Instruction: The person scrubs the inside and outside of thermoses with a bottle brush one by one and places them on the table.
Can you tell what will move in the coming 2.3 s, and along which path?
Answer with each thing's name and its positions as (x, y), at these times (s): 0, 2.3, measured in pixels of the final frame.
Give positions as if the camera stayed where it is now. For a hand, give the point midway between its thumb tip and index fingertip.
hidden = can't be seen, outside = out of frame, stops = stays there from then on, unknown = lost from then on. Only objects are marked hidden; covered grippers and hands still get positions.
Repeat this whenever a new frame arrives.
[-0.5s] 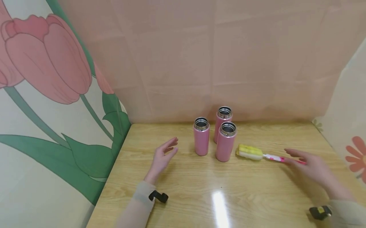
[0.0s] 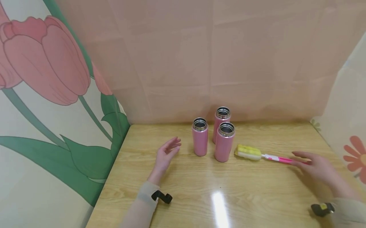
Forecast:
left hand: (185, 143) (203, 136)
right hand: (300, 157) (362, 149)

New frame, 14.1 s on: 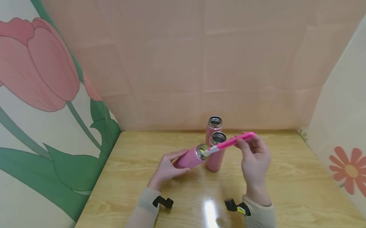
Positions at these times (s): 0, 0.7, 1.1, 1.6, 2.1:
bottle brush with yellow sponge and pink handle: (215, 149) (222, 149) (227, 148) (219, 149) hidden
right hand: (247, 135) (257, 136) (262, 137) (251, 138) unknown

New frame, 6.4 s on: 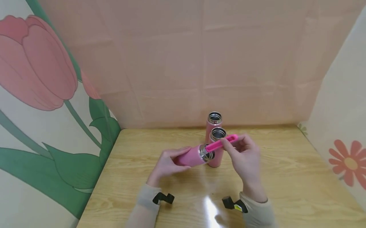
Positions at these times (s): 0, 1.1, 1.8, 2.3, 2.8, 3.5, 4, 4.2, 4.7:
pink thermos: (194, 156) (191, 155) (189, 156) (189, 156) (187, 156) (184, 157) (172, 151) (173, 147) (176, 145)
bottle brush with yellow sponge and pink handle: (204, 150) (218, 145) (226, 144) (228, 143) (230, 143) (237, 144) (261, 132) (241, 132) (224, 129)
left hand: (197, 158) (195, 157) (193, 158) (193, 158) (191, 158) (189, 159) (178, 149) (177, 144) (179, 141)
right hand: (234, 141) (254, 132) (265, 131) (267, 131) (269, 131) (280, 132) (308, 133) (288, 128) (264, 127)

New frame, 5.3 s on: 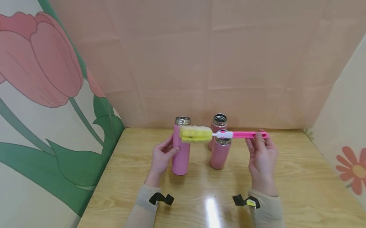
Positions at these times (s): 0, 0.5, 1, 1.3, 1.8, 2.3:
bottle brush with yellow sponge and pink handle: (225, 134) (222, 142) (220, 150) (218, 153) (220, 148) hidden
right hand: (264, 131) (260, 131) (254, 134) (251, 135) (256, 134) unknown

